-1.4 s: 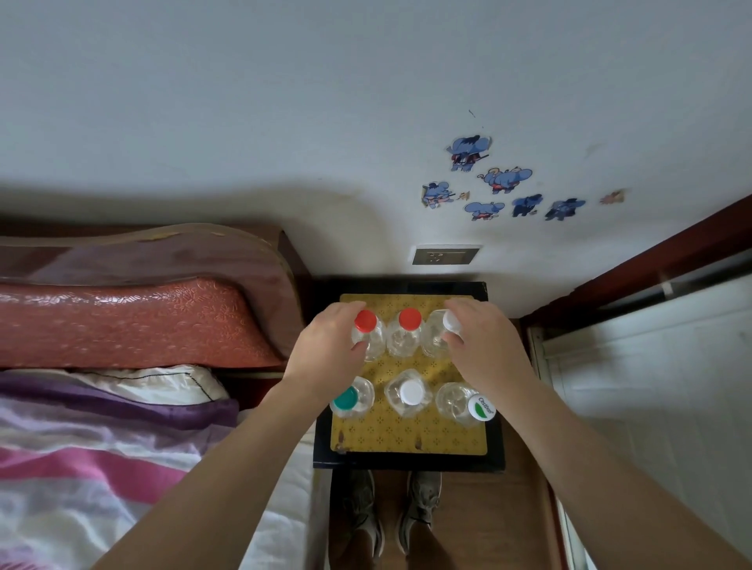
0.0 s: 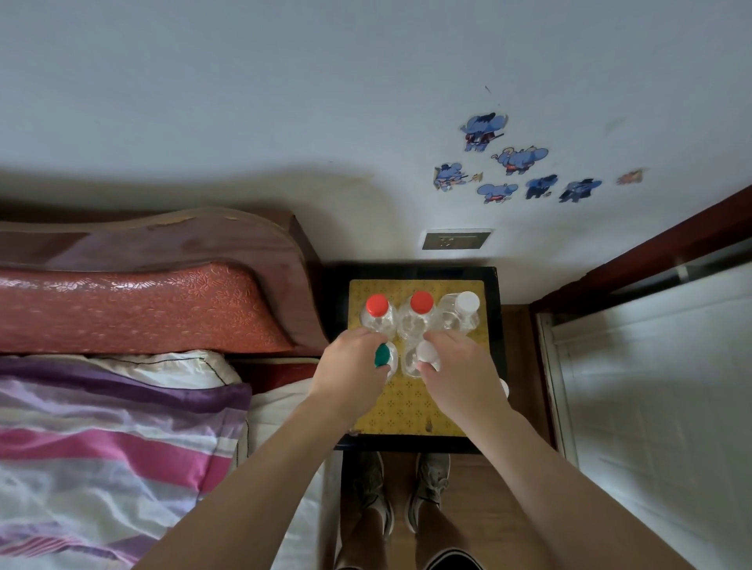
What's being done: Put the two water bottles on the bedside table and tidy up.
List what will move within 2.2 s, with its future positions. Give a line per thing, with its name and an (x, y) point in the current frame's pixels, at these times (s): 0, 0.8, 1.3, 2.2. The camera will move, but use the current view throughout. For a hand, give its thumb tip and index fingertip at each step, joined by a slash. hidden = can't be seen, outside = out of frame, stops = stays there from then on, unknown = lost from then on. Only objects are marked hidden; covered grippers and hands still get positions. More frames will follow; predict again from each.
clear bottle with green-and-white cap: (493, 388) (476, 399) (479, 392) (468, 363)
right hand: (420, 357)/(419, 337) (458, 381)/(466, 340) (476, 378)/(478, 364) (462, 354)/(464, 335)

